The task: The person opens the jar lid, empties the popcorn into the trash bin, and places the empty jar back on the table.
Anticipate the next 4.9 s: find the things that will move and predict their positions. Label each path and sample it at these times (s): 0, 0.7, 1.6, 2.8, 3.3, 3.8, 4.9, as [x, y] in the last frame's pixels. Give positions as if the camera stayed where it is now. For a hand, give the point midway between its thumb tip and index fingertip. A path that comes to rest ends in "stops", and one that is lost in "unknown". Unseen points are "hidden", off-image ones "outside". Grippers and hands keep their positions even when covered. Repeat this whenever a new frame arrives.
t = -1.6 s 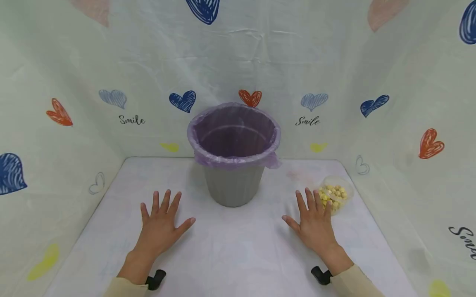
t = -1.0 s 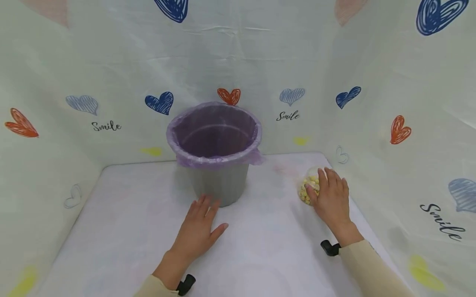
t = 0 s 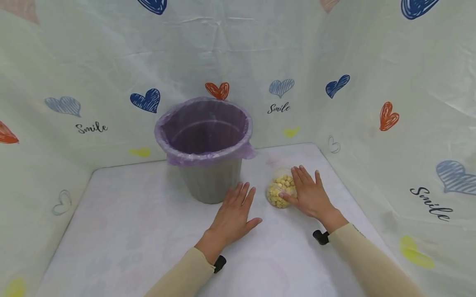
clear plastic jar: [281, 191] [248, 207] [232, 217] [252, 216] [248, 218] [244, 217] [242, 216]
clear round jar lid: [283, 181] [249, 197] [233, 207] [260, 211] [258, 213] [256, 213] [252, 213]
left hand: [255, 206] [241, 216] [225, 225] [250, 218] [243, 220] stops
right hand: [286, 183] [251, 202] [236, 212] [263, 216] [256, 216] [254, 216] [248, 218]

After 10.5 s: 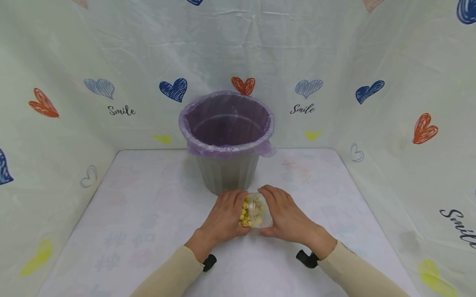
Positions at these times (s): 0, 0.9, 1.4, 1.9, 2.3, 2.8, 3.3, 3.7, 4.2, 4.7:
clear round jar lid: [260, 210] [260, 209] [260, 209] [261, 208] [261, 209] [260, 210] [261, 209] [262, 209] [270, 201] [294, 195]
right hand: [257, 213] [257, 211] [257, 211] [256, 209] [257, 211] [257, 214] [260, 213] [260, 213] [269, 204] [290, 194]

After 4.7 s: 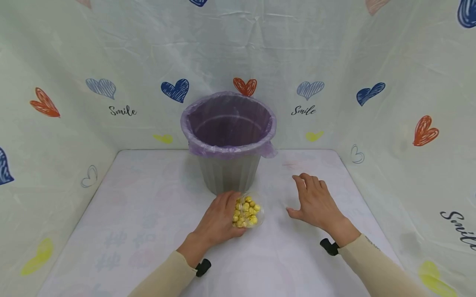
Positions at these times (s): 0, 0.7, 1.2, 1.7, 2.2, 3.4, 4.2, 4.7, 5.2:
clear plastic jar: [247, 212] [229, 210] [211, 206] [181, 197] [161, 177] [183, 108] [196, 114] stops
clear round jar lid: [295, 196] [307, 199] [305, 201] [308, 205] stops
left hand: [240, 214] [222, 214] [203, 211] [173, 201] [152, 183] [172, 108] [188, 114] stops
right hand: [291, 195] [304, 198] [306, 203] [304, 191] [288, 131] [265, 124] unknown

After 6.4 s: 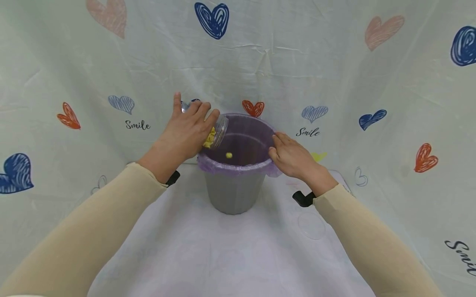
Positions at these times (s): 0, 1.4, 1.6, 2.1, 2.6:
clear plastic jar: [214, 132] [220, 138] [221, 137] [221, 141] [211, 127]
left hand: [204, 121] [213, 128] [213, 128] [214, 132] [204, 118]

